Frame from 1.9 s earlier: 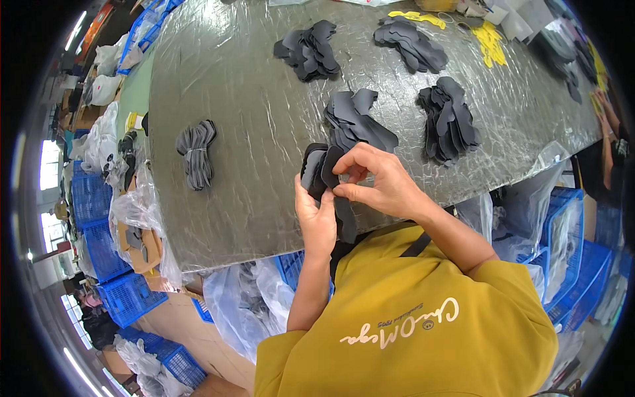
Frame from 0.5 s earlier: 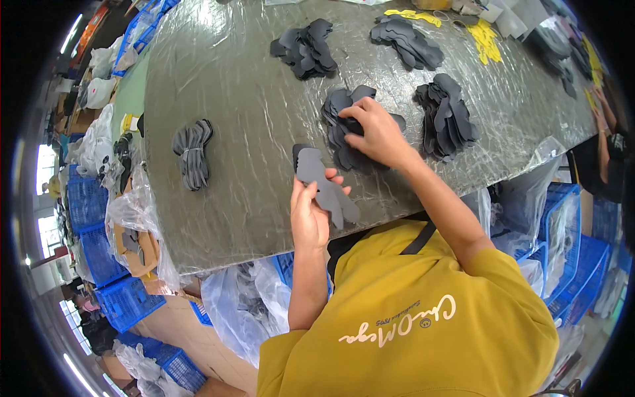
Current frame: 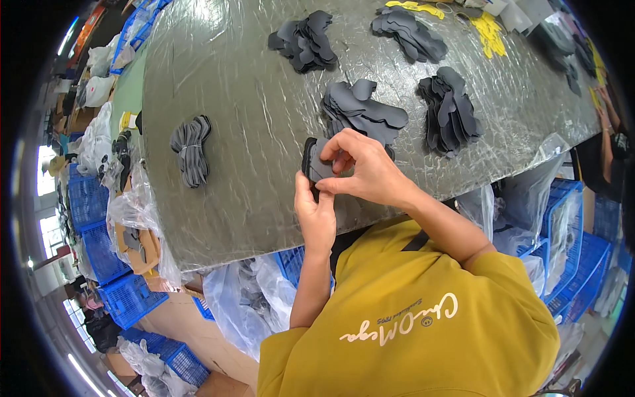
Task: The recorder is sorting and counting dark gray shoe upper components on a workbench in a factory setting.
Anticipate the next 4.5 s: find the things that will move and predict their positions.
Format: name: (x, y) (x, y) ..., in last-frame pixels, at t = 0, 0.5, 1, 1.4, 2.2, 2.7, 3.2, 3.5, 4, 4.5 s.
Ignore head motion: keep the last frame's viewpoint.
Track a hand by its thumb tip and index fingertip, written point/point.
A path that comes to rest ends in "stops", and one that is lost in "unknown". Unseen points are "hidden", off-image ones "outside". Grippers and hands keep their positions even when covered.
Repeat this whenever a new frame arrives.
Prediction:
small stack of dark gray shoe pieces: (319, 167) (322, 173) (319, 168) (320, 165) (291, 185) (357, 115) (327, 117) (341, 119) stops
thick bundle of gray shoe pieces: (192, 149) (192, 149) (192, 149) (192, 149) (192, 149) (192, 149) (185, 148) (195, 171) (235, 188) (256, 187)
thin white elastic band: (190, 146) (190, 146) (190, 146) (190, 146) (190, 146) (190, 146) (187, 152) (193, 168) (232, 188) (256, 187)
left hand: (330, 179)/(320, 166) (316, 177)/(323, 180) (318, 177)/(322, 170) (323, 176)/(323, 166) (276, 175)/(280, 164) (337, 100)/(330, 95) (199, 161)/(169, 152) (202, 187)/(199, 167) (232, 209)/(214, 198) (254, 189)/(252, 187)
right hand: (324, 181)/(328, 159) (330, 172)/(330, 157) (327, 172)/(331, 155) (329, 171)/(332, 155) (458, 83)/(453, 63) (370, 122)/(377, 91) (336, 152)/(339, 111) (291, 179)/(286, 139) (252, 182)/(258, 165) (265, 197)/(273, 165)

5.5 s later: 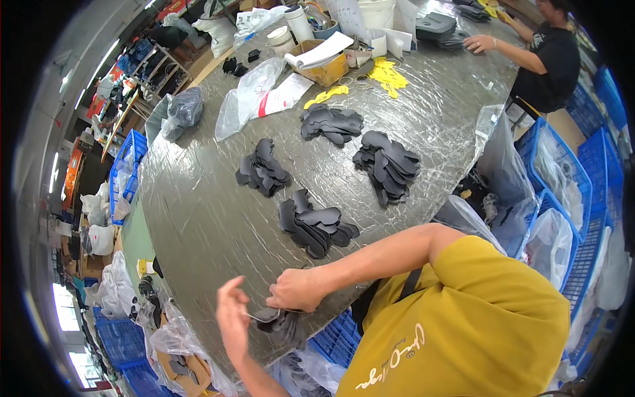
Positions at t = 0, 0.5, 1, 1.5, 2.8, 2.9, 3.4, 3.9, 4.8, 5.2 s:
thick bundle of gray shoe pieces: (282, 318) (294, 324) (255, 276) (250, 285) (280, 277) (271, 280) (307, 336) (315, 276) (271, 270) (252, 289)
thin white elastic band: (255, 318) (244, 323) (236, 305) (238, 297) (233, 304) (244, 307) (239, 306) (230, 244) hidden hidden
left hand: (229, 294)/(237, 279) (202, 327)/(213, 335) (235, 347)/(240, 342) (242, 312)/(247, 308) (220, 301)/(239, 303) (234, 310)/(247, 311) (216, 281)/(220, 278) (219, 240)/(227, 239) (242, 290)/(249, 269) (244, 297)/(233, 289)
right hand: (305, 307)/(282, 298) (323, 312)/(294, 303) (275, 282)/(251, 254) (270, 292)/(245, 261) (299, 289)/(276, 263) (288, 288)/(268, 260) (323, 344)/(297, 343) (339, 285)/(308, 285) (265, 288)/(256, 266) (255, 305)/(255, 274)

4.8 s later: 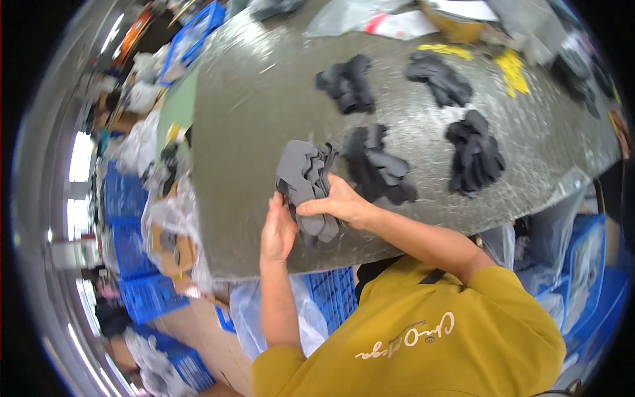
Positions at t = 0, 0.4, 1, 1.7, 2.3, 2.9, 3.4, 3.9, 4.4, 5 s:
thick bundle of gray shoe pieces: (310, 189) (279, 195) (289, 194) (286, 188) (273, 201) stops
handful of gray shoe pieces: hidden hidden hidden hidden (286, 185) (291, 200) (305, 212) (322, 216) (321, 216) (318, 225)
left hand: (272, 199)/(289, 179) (268, 204)/(260, 190) (272, 200)/(258, 191) (282, 206)/(268, 198) (294, 198)/(272, 183) (303, 212)/(299, 193) (317, 222)/(312, 200) (326, 223)/(318, 200) (323, 223)/(314, 199) (313, 231)/(314, 205)
right hand: (299, 210)/(298, 179) (274, 216)/(289, 184) (289, 197)/(307, 188) (285, 197)/(298, 186) (287, 182)/(286, 190) (314, 212)/(303, 186) (328, 218)/(322, 208) (340, 197)/(343, 185) (343, 198)/(342, 191) (352, 211)/(344, 210)

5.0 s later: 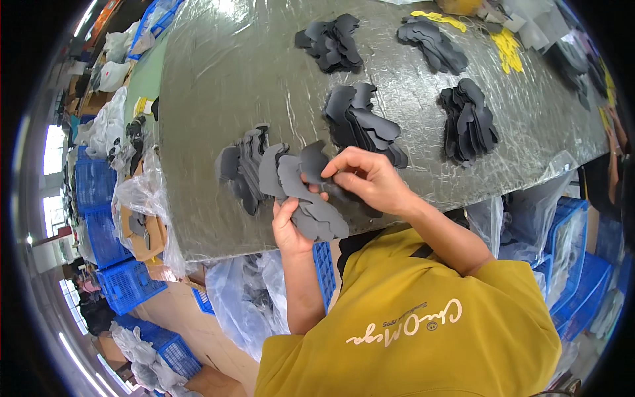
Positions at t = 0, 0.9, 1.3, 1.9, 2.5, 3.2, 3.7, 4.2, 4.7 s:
handful of gray shoe pieces: (299, 193) (288, 184) (292, 179) (305, 176) (296, 173) (325, 185) (317, 174) (299, 183) (295, 190)
left hand: (293, 199)/(293, 170) (305, 191)/(281, 168) (311, 188)/(288, 164) (321, 189)/(301, 165) (308, 189)/(291, 173) (309, 187)/(323, 163) (323, 187)/(313, 159) (307, 192)/(299, 170) (296, 191)/(292, 176)
right hand: (338, 176)/(328, 175) (310, 184)/(315, 163) (316, 179)/(318, 164) (327, 182)/(325, 169) (326, 184)/(324, 173) (489, 99)/(494, 89) (348, 184)/(350, 165) (338, 182)/(347, 176) (337, 141)/(355, 92)

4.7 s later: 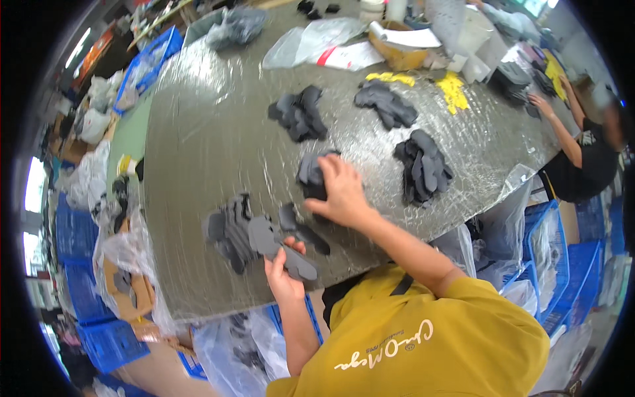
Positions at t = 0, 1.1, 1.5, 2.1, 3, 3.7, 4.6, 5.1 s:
handful of gray shoe pieces: (278, 248) (277, 229) (286, 230) (289, 232) (292, 225) (315, 225) (293, 236) (299, 227)
left hand: (279, 249)/(274, 236) (296, 246)/(279, 225) (288, 242)/(281, 224) (292, 239)/(282, 229) (293, 238)/(279, 230) (310, 231)/(311, 216) (282, 241)/(285, 224) (304, 235)/(296, 217)
right hand: (311, 202)/(323, 157) (293, 243)/(291, 222) (298, 232)/(298, 217) (302, 232)/(298, 223) (315, 228)/(311, 222) (393, 182)/(393, 167) (328, 168)/(323, 148) (306, 228)/(308, 214)

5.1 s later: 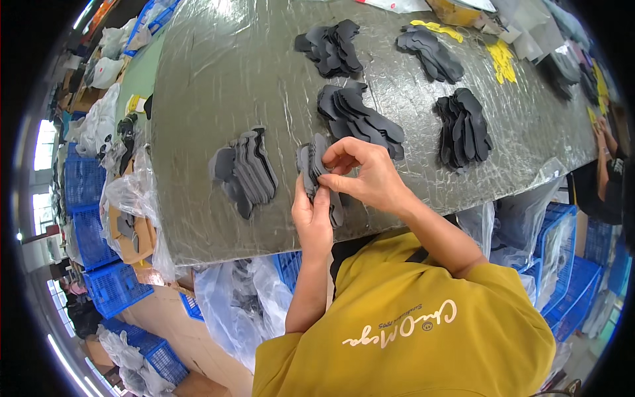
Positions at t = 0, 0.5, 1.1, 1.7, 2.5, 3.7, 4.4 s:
handful of gray shoe pieces: (316, 174) (315, 176) (314, 177) (319, 176) (334, 176) (316, 171) (319, 171)
left hand: (321, 183)/(314, 162) (325, 186)/(315, 166) (313, 186)/(307, 170) (328, 189)/(319, 171) (323, 181)/(331, 157) (326, 186)/(315, 169) (320, 184)/(318, 180)
right hand: (325, 176)/(329, 160) (330, 177)/(330, 167) (327, 181)/(329, 169) (334, 181)/(336, 171) (478, 113)/(484, 98) (328, 188)/(329, 169) (328, 186)/(336, 170)

